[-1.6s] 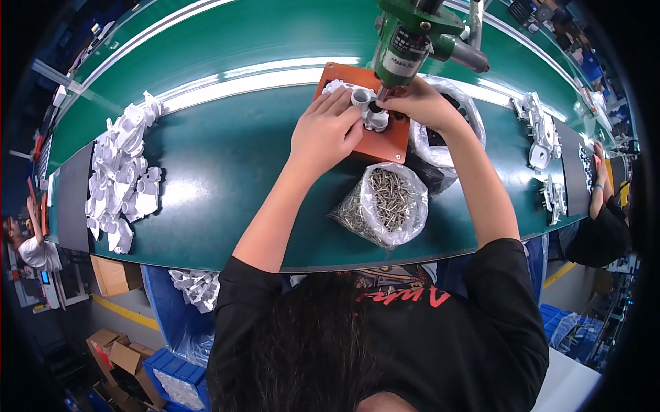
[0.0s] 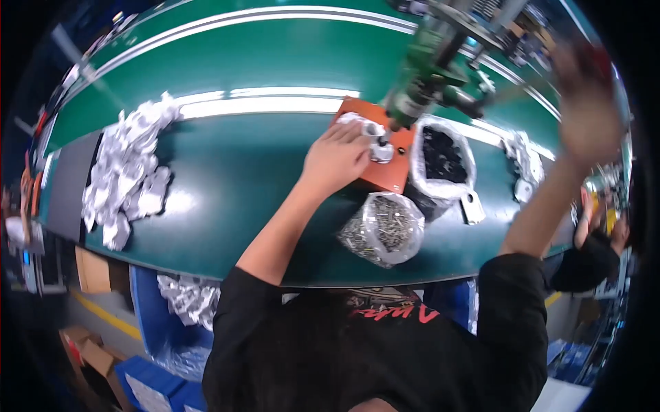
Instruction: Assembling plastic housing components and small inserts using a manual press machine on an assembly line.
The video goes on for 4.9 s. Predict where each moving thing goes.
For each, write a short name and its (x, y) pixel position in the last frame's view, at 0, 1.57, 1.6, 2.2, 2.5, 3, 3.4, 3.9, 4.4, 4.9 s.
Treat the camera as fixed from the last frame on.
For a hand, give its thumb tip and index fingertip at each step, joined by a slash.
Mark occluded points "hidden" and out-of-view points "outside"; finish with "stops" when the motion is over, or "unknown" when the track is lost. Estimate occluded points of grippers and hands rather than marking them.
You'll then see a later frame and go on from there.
press lever with red knob: (526, 84) (467, 65) stops
white plastic housing assembly: (369, 136) (487, 116) stops
white plastic housing with tube socket: (153, 192) (155, 183) (155, 188) (161, 193) (228, 175) (433, 239) (417, 240) (423, 194) (385, 139) (381, 138)
white plastic cover with pegs: hidden (520, 223) (518, 221) (470, 211) (439, 230) (414, 235) (411, 238) (392, 209) (358, 146) (363, 153)
left hand: (359, 152)/(357, 141) (172, 167)/(154, 156) (163, 182)/(147, 173) (149, 190)/(142, 188) (197, 171)/(195, 158) (404, 225)/(410, 220) (403, 232)/(409, 225) (394, 223)/(376, 191) (336, 151)/(342, 138) (352, 153)/(349, 148)
right hand: (552, 126)/(536, 119) (514, 220)/(523, 216) (514, 219)/(524, 216) (481, 216)/(479, 212) (452, 227)/(447, 213) (429, 230)/(416, 218) (425, 232)/(413, 217) (407, 226)/(411, 200) (436, 163)/(436, 156) (435, 161)/(438, 157)

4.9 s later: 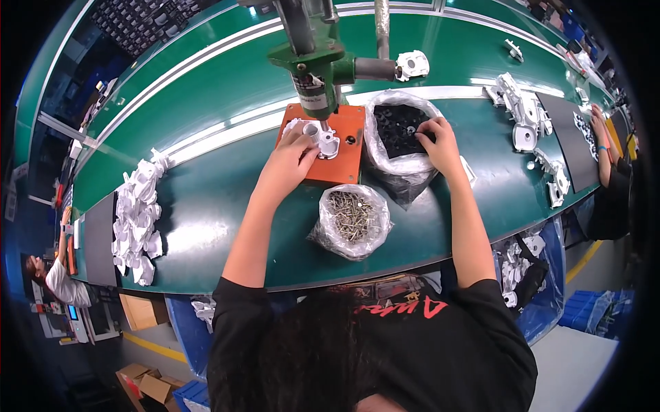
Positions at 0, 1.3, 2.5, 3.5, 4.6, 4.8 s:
small black round insert: (417, 134) (328, 136) stops
small metal pin: hidden hidden hidden hidden (359, 208) (357, 185)
right hand: (419, 135)/(421, 129) (336, 129)/(344, 122) (368, 207)/(368, 200) (367, 207)/(369, 200) (369, 208)/(371, 201) (364, 185)/(369, 182)

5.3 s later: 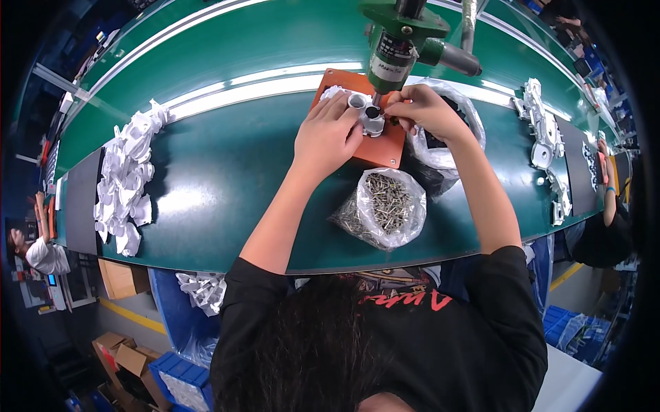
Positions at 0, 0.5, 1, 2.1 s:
press lever with red knob: (469, 21) (469, 21) (469, 21) (472, 2)
right hand: (385, 108)/(388, 113) (381, 105)/(378, 103) (374, 103)/(377, 104) unknown

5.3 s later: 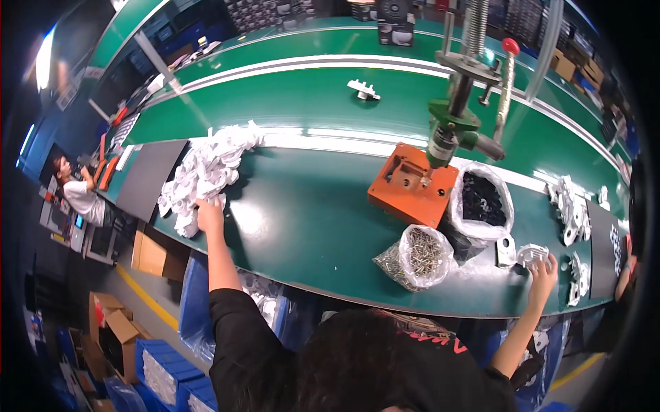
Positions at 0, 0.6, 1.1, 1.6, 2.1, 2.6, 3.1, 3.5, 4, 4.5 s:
white plastic housing with tube socket: (213, 201) (297, 188) (437, 253) (451, 223) (444, 196) (467, 197) (461, 205) (461, 208) (451, 200) (442, 181)
white plastic cover with pegs: (532, 255) (504, 253) (462, 254) (474, 224) (447, 199) (476, 205) (474, 214) (468, 216) (456, 220) (436, 189)
left hand: (217, 197)/(201, 202) (273, 185)/(268, 180) (417, 256)/(424, 233) (426, 253)/(419, 214) (412, 212)/(402, 195) (433, 219)/(430, 207) (429, 219)/(429, 215) (421, 217)/(421, 221) (418, 221)/(413, 213) (402, 190)/(405, 184)
right hand: (540, 261)/(545, 254) (504, 256)/(503, 244) (450, 250)/(436, 232) (464, 231)/(464, 213) (485, 209)/(489, 199) (452, 219)/(454, 207) (456, 226)/(448, 219) (452, 225)/(444, 216) (439, 236)/(441, 232) (469, 190)/(472, 184)

